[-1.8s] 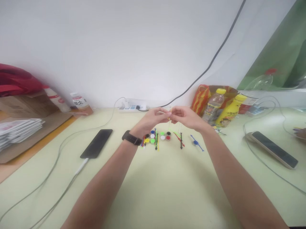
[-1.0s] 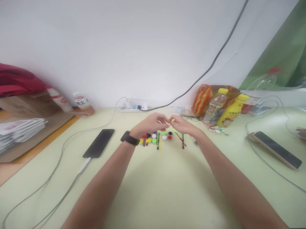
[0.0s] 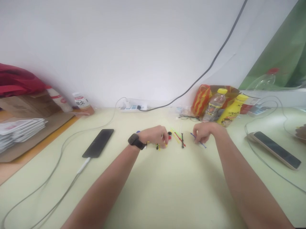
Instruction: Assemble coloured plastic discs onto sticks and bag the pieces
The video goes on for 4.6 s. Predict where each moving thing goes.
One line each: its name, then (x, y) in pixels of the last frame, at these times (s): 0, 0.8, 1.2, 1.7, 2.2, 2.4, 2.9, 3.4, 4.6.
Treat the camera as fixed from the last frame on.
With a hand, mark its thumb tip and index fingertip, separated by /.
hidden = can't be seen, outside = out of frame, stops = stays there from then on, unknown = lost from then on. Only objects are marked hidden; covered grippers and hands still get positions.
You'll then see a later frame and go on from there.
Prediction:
blue plastic disc: (197, 140) (180, 126) (174, 118) hidden hidden hidden (172, 142) stops
blue plastic stick: (199, 141) (181, 128) (174, 118) (174, 130) (174, 140) (174, 140) hidden hidden hidden
black plastic stick: (182, 141) (182, 141) (182, 141) (182, 141) (182, 141) (183, 142) (181, 145) (181, 142) (175, 137)
red plastic stick: (180, 139) (180, 139) (180, 139) (180, 139) (180, 139) (179, 141) (177, 144) (176, 142) (174, 142)
left hand: (165, 148)/(166, 146) (172, 133)/(171, 127) (177, 126)/(177, 125) (176, 147)/(173, 144) (173, 145)/(174, 141) (172, 144)/(174, 136) (170, 140)/(170, 134) (173, 138)/(174, 134) (164, 124)/(164, 125)
right hand: (197, 144)/(196, 139) (182, 129)/(181, 128) (174, 122)/(174, 122) (177, 136)/(173, 132) (176, 133)/(179, 130) (173, 136)/(176, 130) (173, 139)/(171, 134) (183, 132)/(182, 132) (174, 137)/(175, 137)

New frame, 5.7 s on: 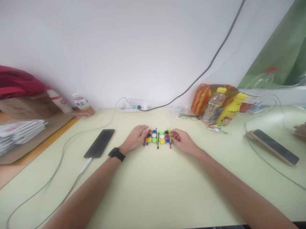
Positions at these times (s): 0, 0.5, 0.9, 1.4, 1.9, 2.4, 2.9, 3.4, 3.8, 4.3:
clear plastic bag: (216, 129) (216, 129) (216, 129) (212, 129) (209, 130) (209, 129) (216, 123) (229, 111) (188, 113) (180, 112)
left hand: (148, 130)/(150, 128) (154, 136)/(154, 127) (158, 138)/(159, 129) (154, 133)/(154, 124) (149, 131)/(152, 130) (148, 131)/(152, 130) (148, 132)/(152, 130) (147, 131)/(151, 128) (144, 128)/(148, 125) (148, 129)/(153, 129)
right hand: (172, 138)/(169, 135) (164, 140)/(162, 130) (164, 141)/(163, 130) (198, 122)/(197, 118) (213, 128)/(219, 128) (218, 126)/(217, 124) (225, 118)/(222, 116) (252, 107)/(254, 100) (199, 114)/(195, 113) (201, 138)/(206, 138)

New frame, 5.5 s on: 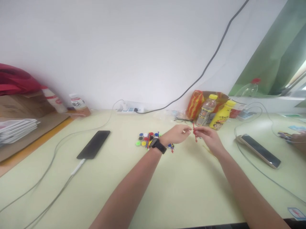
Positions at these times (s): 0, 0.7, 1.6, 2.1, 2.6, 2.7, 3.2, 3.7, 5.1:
red plastic disc: (196, 133) (186, 134) (184, 138) (183, 140) (183, 140) (183, 140) (183, 140) hidden hidden
red plastic stick: (195, 132) (188, 135) (194, 142) (198, 147) stops
blue plastic disc: hidden hidden hidden hidden (193, 127) (190, 126) (191, 130) (193, 135) (186, 140)
blue plastic stick: hidden hidden hidden hidden (196, 129) (192, 127) (191, 133) (195, 139) (195, 140)
left hand: (192, 133)/(195, 132) (189, 138)/(188, 135) (188, 144)/(187, 140) (187, 145)/(188, 143) (185, 131)/(187, 131) (188, 129)/(190, 129) (193, 131)/(192, 130) (196, 139)/(194, 138) (188, 141)/(189, 143)
right hand: (195, 132)/(194, 131) (187, 133)/(185, 133) (191, 141)/(189, 137) (197, 138)/(196, 135) (196, 131)/(193, 129) (196, 130)/(192, 128) (192, 130)/(191, 132) (193, 136)/(192, 135) (209, 139)/(209, 140)

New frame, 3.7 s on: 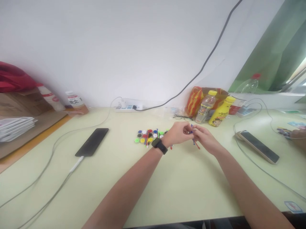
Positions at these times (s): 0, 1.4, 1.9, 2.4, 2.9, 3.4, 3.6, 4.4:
blue plastic disc: (191, 131) (185, 136) hidden hidden hidden hidden hidden (183, 134)
green plastic disc: hidden hidden (196, 127) (188, 126) (189, 132) (186, 134) (185, 135) (181, 137)
green plastic stick: hidden hidden (196, 125) (190, 124) (191, 132) (193, 128) (192, 130) (188, 137)
left hand: (194, 136)/(192, 134) (186, 138)/(187, 140) (196, 135)/(198, 125) (192, 131)/(190, 128) (191, 137)/(190, 135) (192, 142)/(190, 140) (189, 149)/(191, 148) (183, 141)/(185, 135)
right hand: (191, 133)/(190, 131) (208, 136)/(207, 136) (197, 124)/(199, 127) (191, 128)/(192, 124) (190, 135)/(189, 133) (192, 129)/(191, 129) (193, 133)/(193, 131) (207, 138)/(209, 141)

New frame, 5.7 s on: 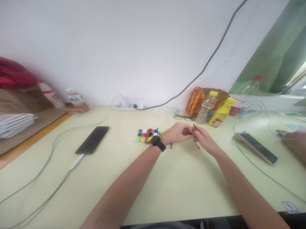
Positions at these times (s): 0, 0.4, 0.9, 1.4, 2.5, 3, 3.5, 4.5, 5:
black plastic disc: (191, 131) (187, 140) (185, 139) (182, 138) stops
black plastic stick: (194, 128) (197, 139) stops
white plastic disc: hidden hidden (212, 136) (193, 127) (190, 130) (183, 146) (179, 143) stops
white plastic stick: hidden hidden (210, 135) (193, 128) (192, 129) hidden hidden hidden hidden
yellow plastic disc: (210, 148) (210, 148) (210, 148) hidden hidden hidden (209, 128) (193, 127) (193, 130)
yellow plastic stick: (213, 152) (213, 152) (213, 152) hidden hidden hidden (210, 128) (195, 126) (195, 131)
left hand: (194, 138)/(192, 137) (188, 143)/(189, 143) (186, 138)/(188, 133) (193, 130)/(193, 128) (189, 141)/(186, 139) (183, 152)/(184, 147) (192, 136)/(191, 132) (193, 131)/(195, 129) (194, 136)/(194, 135)
right hand: (192, 133)/(191, 133) (201, 131)/(201, 131) (210, 136)/(210, 137) (193, 126)/(192, 126) (192, 131)/(189, 130) (204, 145)/(211, 145) (207, 128)/(204, 128) (193, 133)/(189, 128) (195, 134)/(190, 133)

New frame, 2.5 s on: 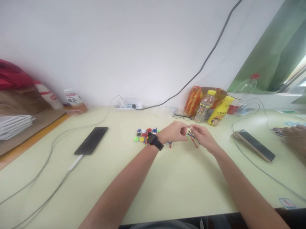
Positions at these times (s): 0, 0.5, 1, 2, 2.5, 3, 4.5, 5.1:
red plastic stick: (194, 142) (194, 142) (194, 142) (194, 142) (194, 142) (194, 142) (183, 144) (183, 144)
black plastic stick: (196, 139) (196, 139) (196, 139) (196, 139) (196, 139) (196, 139) (182, 141) (183, 141)
white plastic disc: (187, 129) (181, 145) (176, 142) stops
yellow plastic disc: hidden hidden (207, 127) (191, 126) (192, 129) (187, 144) (179, 140) (179, 140)
yellow plastic stick: hidden hidden (207, 127) (192, 125) (194, 130) hidden hidden hidden
left hand: (187, 140)/(185, 138) (182, 151)/(182, 146) (191, 135)/(189, 131) (192, 130)/(193, 128) (192, 135)/(192, 134) (186, 146)/(191, 147) (172, 118)/(172, 118) (135, 131)/(136, 124)
right hand: (191, 130)/(187, 129) (203, 144)/(209, 144) (205, 127)/(203, 127) (191, 132)/(187, 127) (193, 132)/(188, 132) (195, 133)/(194, 132) (182, 138)/(180, 137) (174, 144)/(171, 132)

